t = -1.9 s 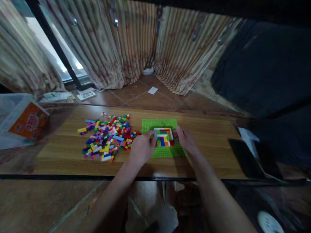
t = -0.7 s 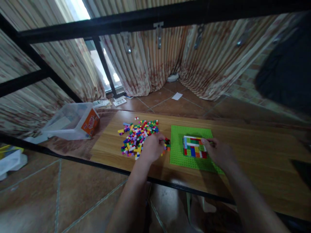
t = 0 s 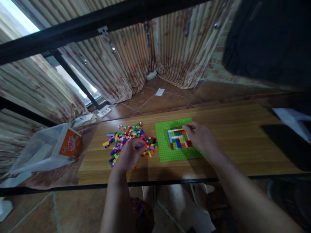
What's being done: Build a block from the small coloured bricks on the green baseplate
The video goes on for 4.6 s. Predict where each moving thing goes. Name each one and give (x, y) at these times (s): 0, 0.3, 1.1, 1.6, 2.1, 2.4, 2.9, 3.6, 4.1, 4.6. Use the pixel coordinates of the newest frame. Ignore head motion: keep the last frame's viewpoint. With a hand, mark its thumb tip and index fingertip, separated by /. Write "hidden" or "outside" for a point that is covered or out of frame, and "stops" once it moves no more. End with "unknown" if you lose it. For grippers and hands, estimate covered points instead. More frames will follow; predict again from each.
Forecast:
small orange brick: hidden (160, 138) (169, 139) (187, 123) (185, 134) (179, 138) (181, 138) stops
small light purple brick: hidden hidden (165, 142) (166, 138) (165, 140) (165, 139) (166, 139) (166, 138) (172, 139) hidden
left hand: (145, 148)/(146, 146) (162, 142)/(160, 138) (173, 144)/(167, 141) (169, 140)/(169, 136) (169, 143)/(170, 139) (168, 143)/(167, 139) (168, 142)/(169, 139) (167, 141)/(168, 137) (172, 142)/(175, 141) (177, 140)/(179, 140)
right hand: (184, 126)/(185, 128) (169, 135)/(165, 133) (169, 139)/(168, 141) (188, 125)/(185, 121) (184, 136)/(181, 135) (179, 140)/(177, 139) (183, 140)/(180, 138) (179, 135)/(183, 126) (178, 136)/(181, 126) (184, 128)/(182, 127)

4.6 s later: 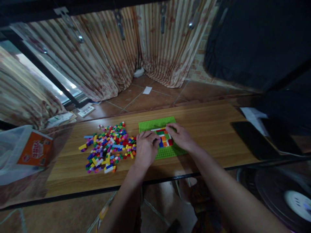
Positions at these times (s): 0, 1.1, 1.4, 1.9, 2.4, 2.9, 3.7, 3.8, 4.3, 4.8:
left hand: (159, 140)/(160, 140) (161, 140)/(161, 142) (159, 140)/(161, 143) (159, 141)/(161, 144) (141, 134)/(145, 131) (126, 134)/(129, 131) (132, 150)/(139, 148) (130, 150)/(137, 148) (114, 152)/(121, 145) (103, 152)/(103, 153)
right hand: (166, 128)/(165, 127) (165, 129)/(165, 127) (161, 135)/(164, 127) (162, 136)/(161, 127) (166, 127)/(166, 124) (159, 135)/(164, 125) (160, 129)/(164, 124) stops

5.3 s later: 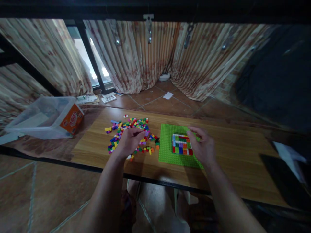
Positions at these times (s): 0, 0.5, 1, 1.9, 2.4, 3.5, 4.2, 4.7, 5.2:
small light purple brick: (146, 133) (175, 142) (176, 142) (153, 148) (152, 144) (152, 141) (154, 141) hidden hidden
left hand: (146, 133)/(144, 141) (177, 141)/(173, 147) (176, 142)/(174, 147) (120, 129)/(120, 127) (122, 139)/(125, 139) (155, 144)/(153, 148) (141, 139)/(141, 138) (162, 144)/(161, 143) (166, 141)/(164, 140)
right hand: (189, 132)/(186, 129) (172, 146)/(170, 141) (175, 145)/(172, 142) (153, 149)/(151, 151) (155, 147)/(152, 146) (152, 143)/(151, 143) (155, 143)/(154, 141) (157, 146)/(155, 141) (176, 142)/(175, 139)

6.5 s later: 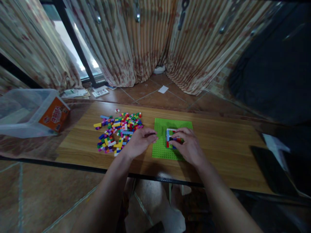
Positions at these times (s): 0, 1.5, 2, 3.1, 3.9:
left hand: (159, 138)/(159, 138) (161, 139)/(161, 140) (166, 138)/(168, 136) (169, 140)/(168, 136) (165, 140)/(166, 140)
right hand: (170, 141)/(171, 139) (170, 134)/(175, 130) (170, 136)/(168, 130) (167, 140)/(165, 135) (172, 141)/(172, 137)

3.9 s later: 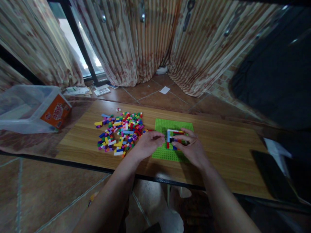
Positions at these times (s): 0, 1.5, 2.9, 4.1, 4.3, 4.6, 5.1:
small light purple brick: hidden hidden (168, 141) (185, 145) stops
left hand: (166, 141)/(167, 140) (153, 132)/(154, 134) (171, 141)/(169, 138) (174, 137)/(171, 136) stops
right hand: (173, 142)/(173, 138) (172, 138)/(174, 134) (169, 146)/(169, 140) (185, 147)/(185, 145) (186, 145)/(185, 146) (191, 140)/(190, 142) (184, 142)/(187, 148)

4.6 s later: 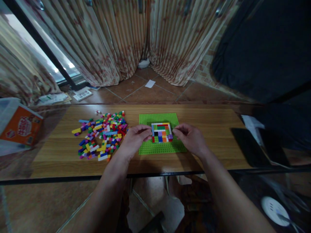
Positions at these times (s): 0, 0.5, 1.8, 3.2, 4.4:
left hand: (154, 131)/(153, 130) (154, 131)/(153, 131) (103, 120)/(104, 122) (87, 124)/(88, 126) (98, 136)/(105, 133)
right hand: (174, 131)/(174, 133) (168, 133)/(173, 138) (147, 137)/(147, 142) (128, 145)/(124, 145) (128, 138)/(125, 137)

